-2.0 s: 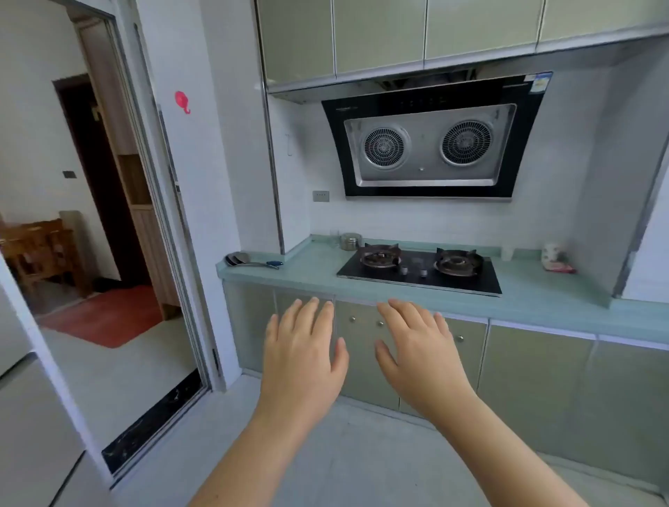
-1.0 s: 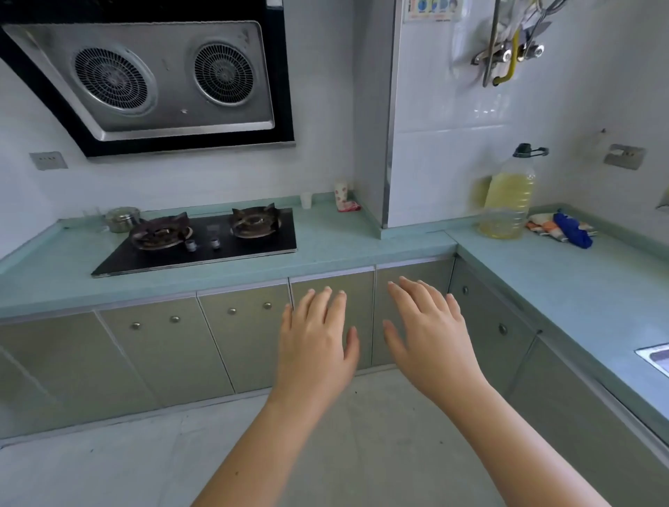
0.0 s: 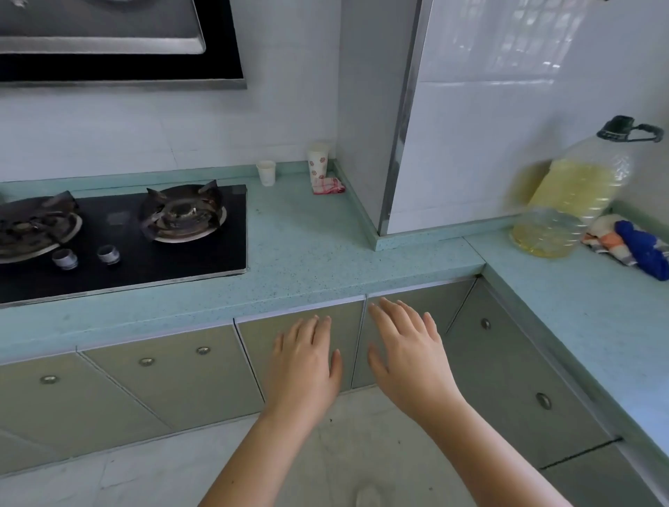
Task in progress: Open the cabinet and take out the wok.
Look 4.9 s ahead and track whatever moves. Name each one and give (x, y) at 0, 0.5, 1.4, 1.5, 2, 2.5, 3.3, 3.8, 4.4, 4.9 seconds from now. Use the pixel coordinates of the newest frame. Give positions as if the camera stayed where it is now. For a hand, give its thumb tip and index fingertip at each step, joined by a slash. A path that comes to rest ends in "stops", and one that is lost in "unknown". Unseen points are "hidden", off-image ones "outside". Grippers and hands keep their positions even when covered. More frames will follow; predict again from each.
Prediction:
pale green cabinet door: (268, 350) (268, 350) (287, 352) (288, 352) (307, 346) (315, 382) (257, 434) (234, 430) (236, 398) (236, 398)
left hand: (334, 365)/(323, 333) (324, 304)/(318, 292) (307, 297)/(304, 296) (310, 297)/(304, 297) (312, 302)/(304, 305) (315, 335)/(301, 335) (271, 380)/(244, 374) (252, 388)/(218, 381) (289, 367)/(262, 355) (299, 365)/(282, 354)
right hand: (376, 353)/(376, 316) (357, 303)/(349, 275) (306, 293)/(305, 283) (306, 292)/(304, 282) (306, 293)/(302, 281) (302, 308)/(298, 296) (291, 317)/(295, 293) (291, 319)/(295, 295) (304, 326)/(305, 309) (312, 364)/(316, 353)

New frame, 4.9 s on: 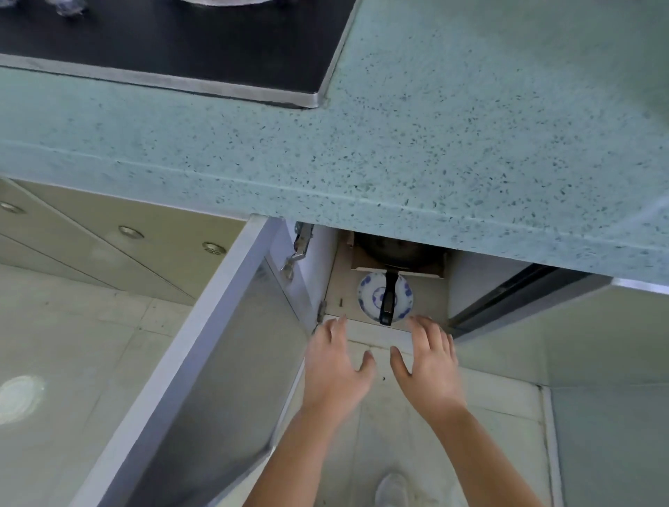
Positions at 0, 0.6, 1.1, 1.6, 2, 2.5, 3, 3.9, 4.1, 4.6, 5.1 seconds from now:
black wok with long handle: (397, 249) (397, 249) (397, 249) (394, 272) (395, 273) (396, 276) (391, 282) (392, 335) (396, 364) outside hidden
left hand: (369, 345)/(345, 306) (385, 307)/(372, 285) (391, 304)/(381, 288) (397, 306)/(391, 295) (396, 307)/(395, 295) (392, 312)/(393, 302) (387, 321)/(389, 309) (380, 427)/(379, 417) (380, 463)/(380, 450) outside outside
right hand: (394, 348)/(405, 325) (393, 300)/(402, 282) (389, 288)/(395, 282) (382, 283)/(381, 288) (379, 282)/(378, 287) (379, 287)/(378, 291) (376, 293)/(375, 299) (360, 380)/(364, 391) (359, 408)/(362, 419) (355, 499)/outside outside

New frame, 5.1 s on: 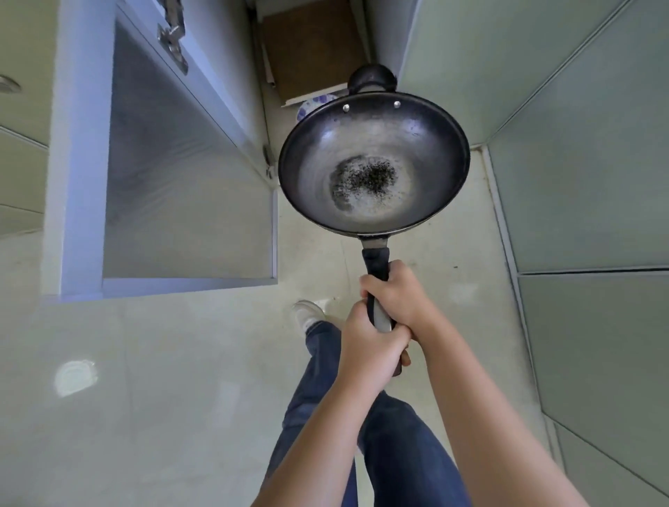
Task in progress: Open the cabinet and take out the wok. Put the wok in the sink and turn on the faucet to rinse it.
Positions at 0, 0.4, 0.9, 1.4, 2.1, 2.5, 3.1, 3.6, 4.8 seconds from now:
black wok with long handle: (374, 165) (437, 203) outside hidden hidden hidden hidden hidden outside
left hand: (397, 331)/(397, 319) (458, 431)/(460, 415) outside unknown
right hand: (363, 285)/(372, 294) (410, 353)/(413, 365) (562, 470)/(563, 486) outside unknown

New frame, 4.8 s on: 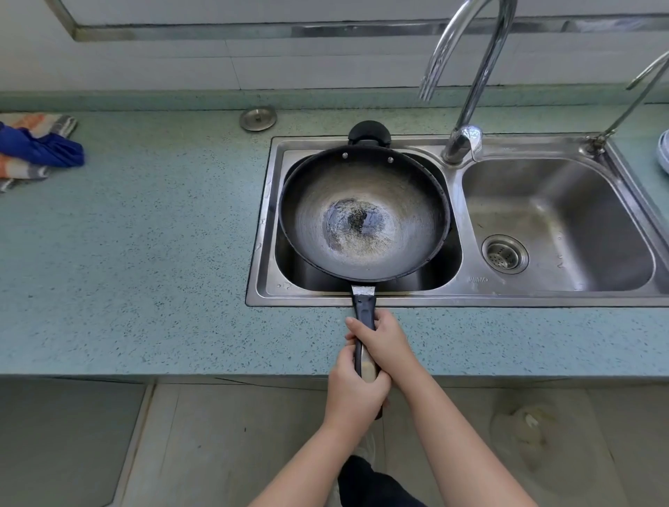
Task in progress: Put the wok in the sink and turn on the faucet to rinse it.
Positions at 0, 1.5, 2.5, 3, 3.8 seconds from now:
chrome faucet lever: (471, 141) (471, 141) (471, 141) (477, 136) (485, 124)
left hand: (386, 367)/(379, 352) (379, 311)/(373, 279) (456, 236)/(448, 229) (457, 243)/(447, 230) (459, 243)/(447, 227)
right hand: (346, 317)/(355, 317) (410, 305)/(428, 281) (481, 193)/(488, 161) (482, 161)/(473, 149) (473, 161)/(473, 141)

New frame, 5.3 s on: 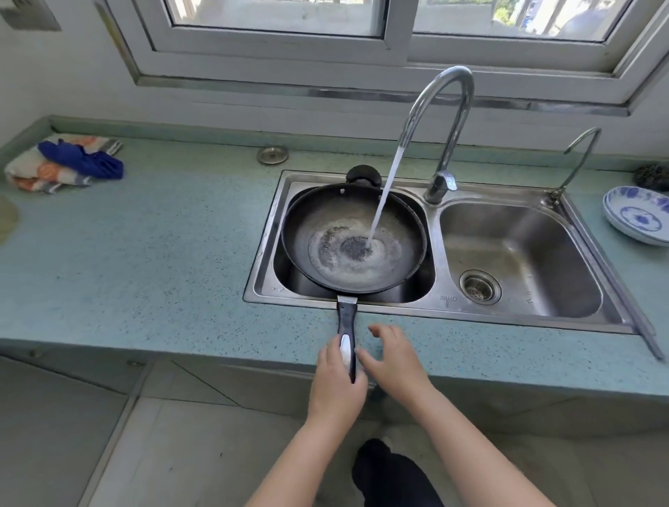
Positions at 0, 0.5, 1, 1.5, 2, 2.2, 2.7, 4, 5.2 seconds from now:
black wok with long handle: (353, 238) (353, 240) (366, 237) (364, 240) (353, 237) (348, 235) (351, 241) (366, 235) (380, 223)
left hand: (360, 358)/(340, 330) (359, 351)/(343, 330) (364, 365)/(354, 344) (381, 362)/(374, 345) (363, 352)/(350, 331) (355, 349)/(338, 329) (346, 359)/(344, 336) (344, 359)/(341, 338) (373, 363)/(370, 346)
right hand: (357, 345)/(368, 320) (342, 329)/(345, 327) (346, 327)/(352, 330) (360, 328)/(362, 335) (349, 324)/(345, 327) (345, 328)/(341, 333) (337, 326)/(334, 331) (344, 316)/(333, 324) (358, 312)/(369, 319)

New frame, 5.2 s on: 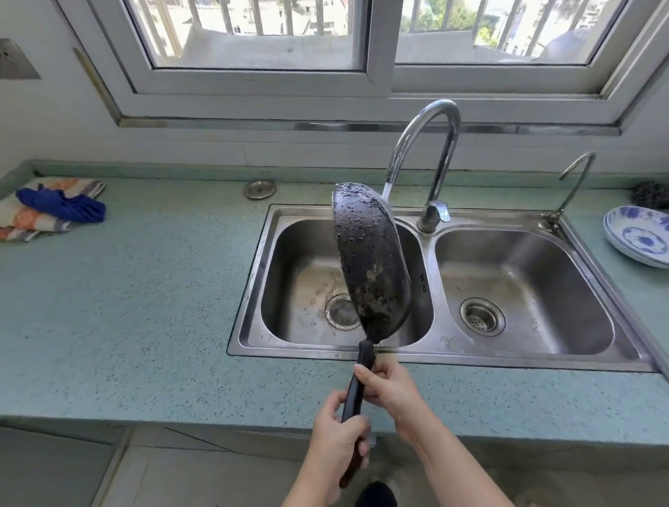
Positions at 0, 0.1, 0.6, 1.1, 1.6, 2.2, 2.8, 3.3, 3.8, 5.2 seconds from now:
black wok with long handle: (371, 259) (371, 262) (365, 268) (359, 273) (356, 272) (359, 258) (362, 249) stops
left hand: (368, 430)/(365, 407) (374, 433)/(368, 409) (380, 431)/(369, 410) (365, 434)/(361, 414) (380, 436)/(379, 428) (382, 415)/(381, 408) (386, 396)/(381, 385) (381, 399)/(380, 389) (380, 400)/(379, 391) (374, 395)/(374, 382)
right hand: (350, 366)/(363, 373) (352, 368)/(368, 374) (358, 381)/(359, 373) (350, 386)/(358, 378) (355, 385)/(367, 378) (356, 368)/(368, 361) (354, 353)/(371, 348) (355, 351)/(369, 345) (353, 353)/(369, 347) (348, 351)/(365, 345)

